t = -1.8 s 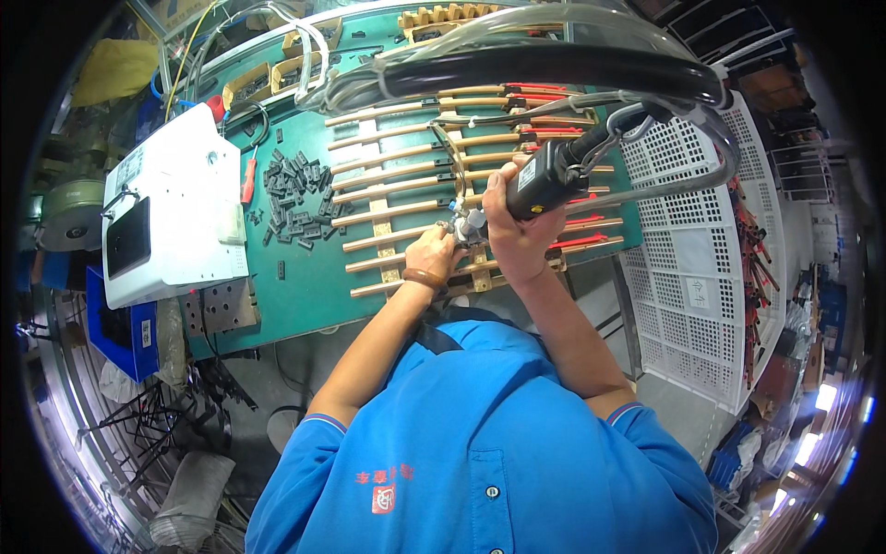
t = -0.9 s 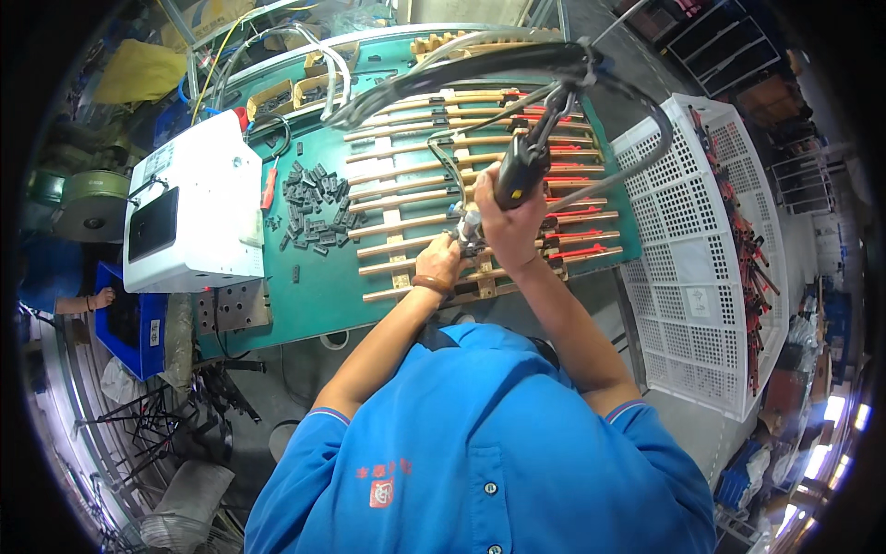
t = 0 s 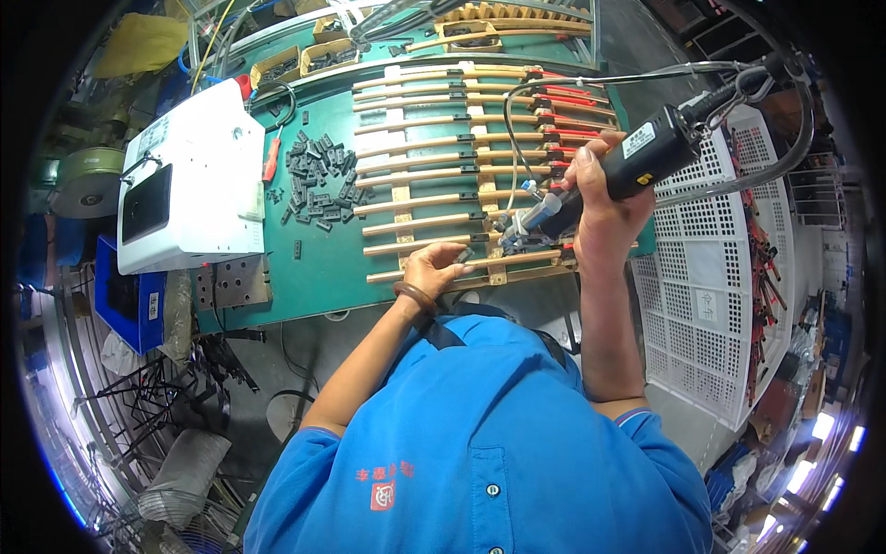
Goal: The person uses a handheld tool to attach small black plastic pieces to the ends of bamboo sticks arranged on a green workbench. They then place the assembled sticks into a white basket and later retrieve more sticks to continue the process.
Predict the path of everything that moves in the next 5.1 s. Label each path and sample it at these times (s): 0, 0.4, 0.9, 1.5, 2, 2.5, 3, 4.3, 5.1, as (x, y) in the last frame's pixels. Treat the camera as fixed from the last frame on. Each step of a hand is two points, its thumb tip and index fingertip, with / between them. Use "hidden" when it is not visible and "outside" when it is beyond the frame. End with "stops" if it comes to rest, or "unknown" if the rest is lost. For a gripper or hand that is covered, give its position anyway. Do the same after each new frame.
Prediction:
black electric screwdriver: (626, 166) (635, 175) (605, 196) (593, 202) (583, 208) (559, 227) (623, 171) outside outside
left hand: (467, 267)/(463, 252) (473, 266)/(474, 251) (471, 274)/(472, 265) (472, 271)/(474, 262) (474, 269)/(474, 261) (472, 270)/(472, 260) (468, 271)/(472, 258) (439, 97)/(441, 87) (448, 91)/(447, 80)
right hand: (580, 156)/(600, 135) (580, 167)/(604, 144) (558, 189)/(584, 168) (541, 197)/(565, 176) (533, 205)/(559, 182) (514, 222)/(535, 200) (576, 160)/(599, 135) outside outside

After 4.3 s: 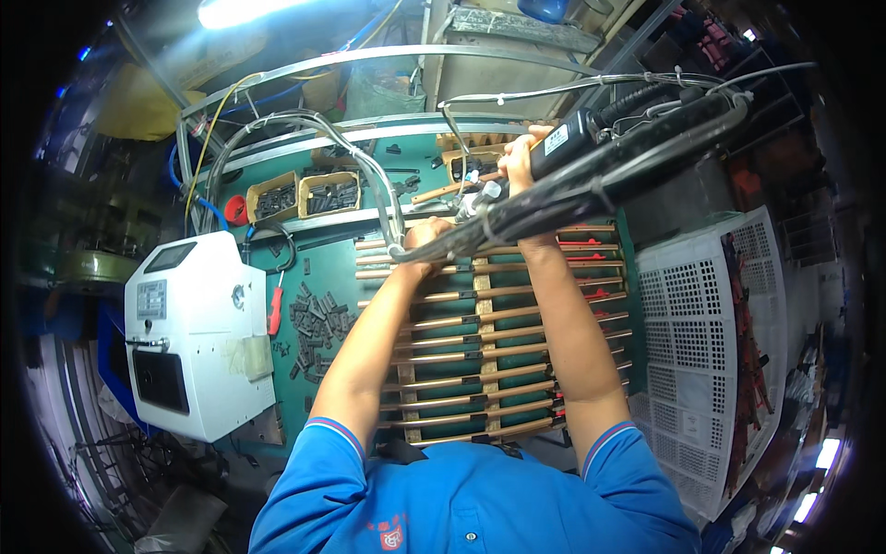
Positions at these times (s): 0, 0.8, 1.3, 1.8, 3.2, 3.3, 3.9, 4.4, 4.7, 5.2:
black electric screwdriver: (554, 151) (542, 166) (522, 166) (511, 170) (545, 189) (545, 190) (542, 192) (534, 196) (523, 196) (520, 202)
left hand: (448, 240)/(450, 227) (457, 241)/(457, 229) (446, 242)/(445, 231) (442, 240)/(443, 233) (456, 259)/(457, 249) (457, 259)/(457, 249) (466, 256)/(461, 249) (461, 260)/(453, 248) (445, 260)/(444, 252) (445, 262)/(444, 252)
right hand: (504, 151)/(524, 138) (501, 165)/(519, 149) (483, 162)/(488, 158) (483, 175)/(487, 165) (502, 189)/(525, 171) (503, 188)/(526, 170) (502, 189)/(525, 172) (519, 191)/(515, 174) (515, 196)/(498, 177) (501, 209)/(495, 192)

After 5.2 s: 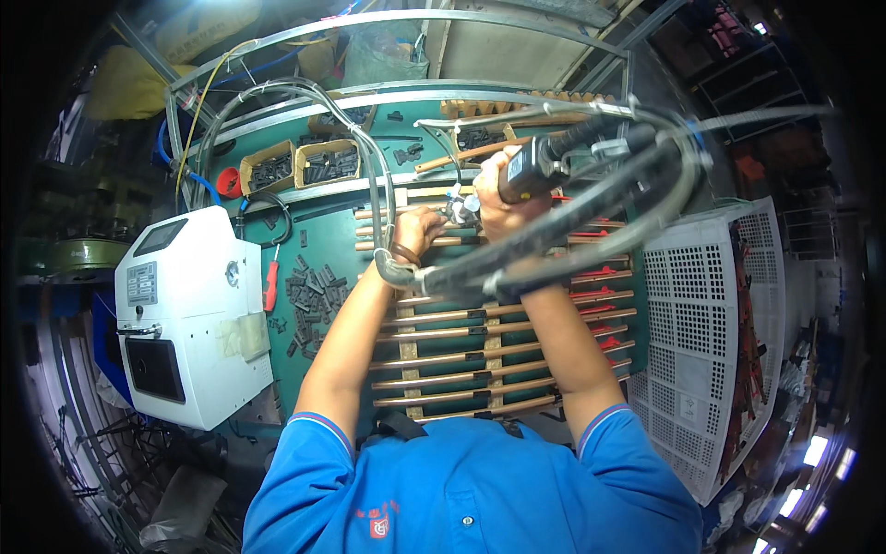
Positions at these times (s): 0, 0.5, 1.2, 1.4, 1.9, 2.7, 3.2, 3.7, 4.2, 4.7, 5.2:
black electric screwdriver: (526, 172) (580, 140) (564, 176) (558, 176) (538, 184) (606, 187) (571, 214) (573, 205) (579, 206) hidden hidden
left hand: (441, 233)/(440, 223) (459, 246)/(459, 234) (460, 244)/(458, 236) (460, 244)/(456, 238) (451, 247)/(452, 236) (451, 260)/(454, 246) (466, 272)/(457, 248) (463, 263)/(454, 256) (455, 272)/(452, 266) (456, 265)/(453, 258) (460, 264)/(457, 260)
right hand: (506, 179)/(499, 160) (523, 151)/(546, 131) (528, 188)/(531, 157) (542, 194)/(530, 157) (537, 194)/(519, 174) (563, 154)/(580, 141) (517, 225)/(536, 207) (522, 219)/(546, 198) (526, 222)/(543, 205) (547, 225)/(571, 197) (533, 236)/(575, 199)

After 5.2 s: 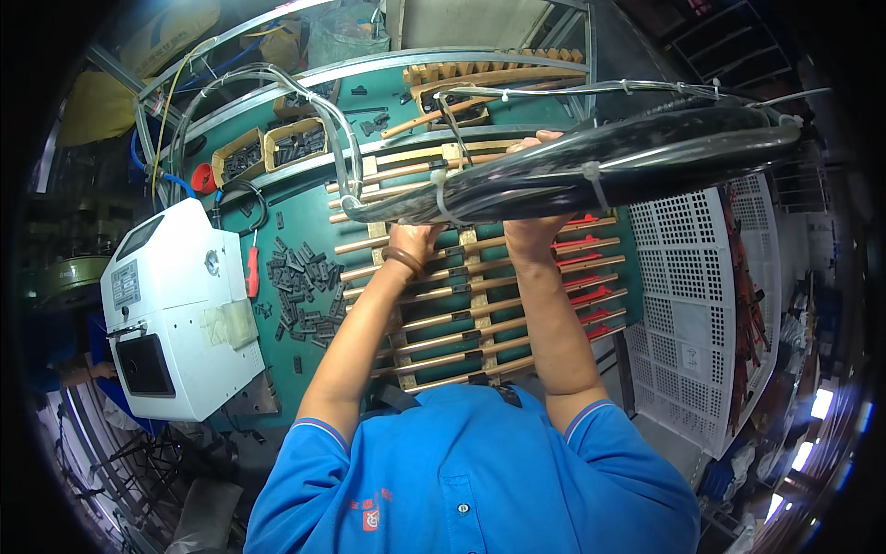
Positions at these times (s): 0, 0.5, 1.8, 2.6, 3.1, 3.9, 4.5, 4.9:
black electric screwdriver: hidden hidden (539, 155) (508, 160) (505, 155) (484, 159) (533, 154) (572, 165)
left hand: (440, 227)/(436, 223) (439, 223)/(432, 222) (446, 222)/(436, 207) (422, 238)/(426, 223) (425, 234)/(424, 225) (428, 234)/(423, 228) (426, 230)/(424, 222) (449, 255)/(446, 245)
right hand: (499, 174)/(541, 136) (502, 156)/(527, 138) (484, 164)/(508, 152) (460, 161)/(483, 135) (467, 171)/(474, 147) (435, 188)/(456, 153) (492, 138)/(514, 122) (519, 157)/(548, 127)

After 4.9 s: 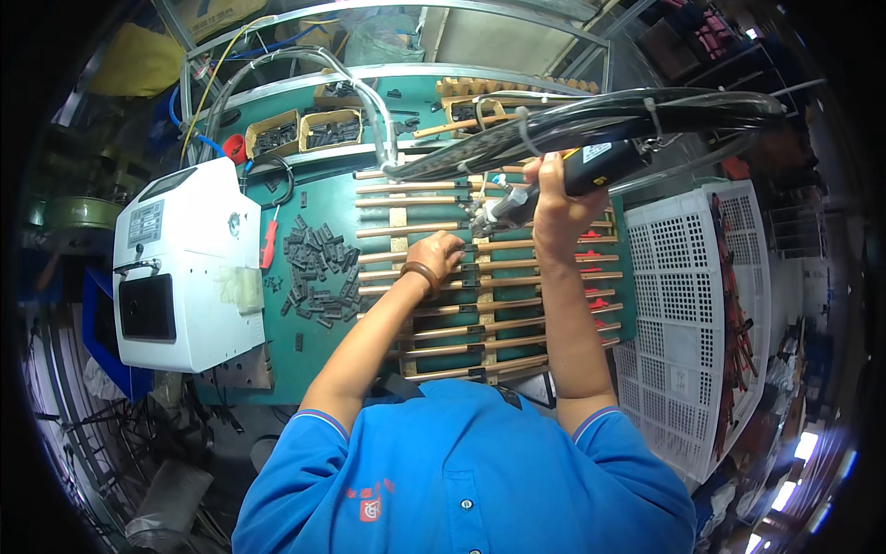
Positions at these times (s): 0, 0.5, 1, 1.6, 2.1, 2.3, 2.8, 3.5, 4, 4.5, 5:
black electric screwdriver: (587, 168) (560, 188) (571, 209) (587, 211) (586, 216) (589, 217) (587, 208) (591, 214) (568, 197) (543, 213) (531, 217)
left hand: (461, 254)/(459, 244) (457, 252)/(458, 241) (284, 334)/(281, 325) (277, 278)/(274, 273) (446, 286)/(455, 280) (452, 271)/(455, 273) (453, 268)/(455, 277) (451, 262)/(464, 276) (459, 257)/(459, 245) stops
right hand: (545, 156)/(569, 135) (532, 170)/(543, 160) (552, 186)/(564, 171) (554, 197)/(574, 179) (551, 203)/(572, 183) (553, 204)/(573, 184) (547, 194)/(568, 171) (550, 194)/(571, 173) (538, 168)/(561, 155) (528, 183)/(543, 175) (511, 186)/(540, 174)

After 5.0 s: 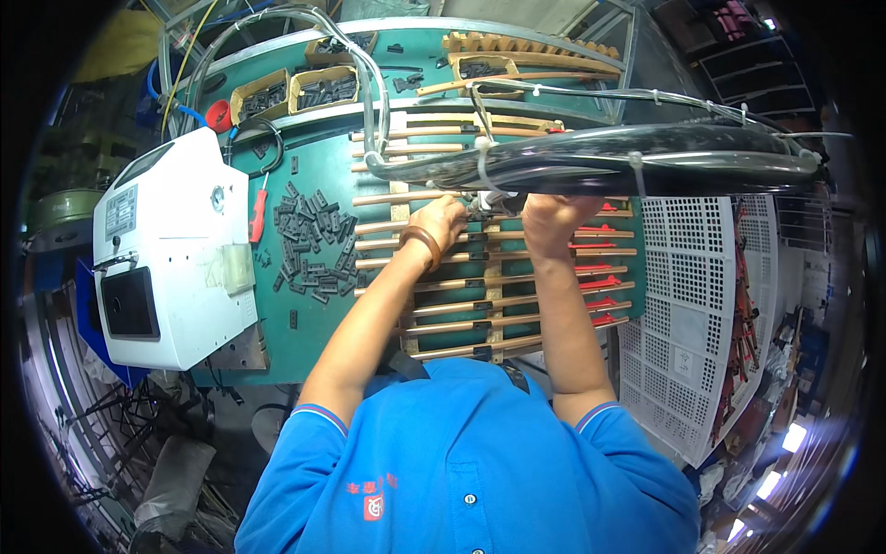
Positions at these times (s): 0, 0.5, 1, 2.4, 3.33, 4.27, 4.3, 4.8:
black electric screwdriver: (554, 194) (580, 158) (648, 157) (581, 215) (575, 214) (611, 233) (610, 234) (584, 240)
left hand: (465, 224)/(462, 215) (440, 222)/(443, 216) (424, 216)/(429, 206) (458, 244)/(463, 234) (438, 244)/(446, 235) (468, 260)/(465, 251) stops
right hand: (532, 157)/(567, 146) (505, 192)/(530, 159) (617, 125)/(636, 105) (546, 189)/(571, 178) (538, 192)/(557, 177) (572, 207)/(586, 195) (571, 207)/(583, 197) (542, 216)/(563, 209)

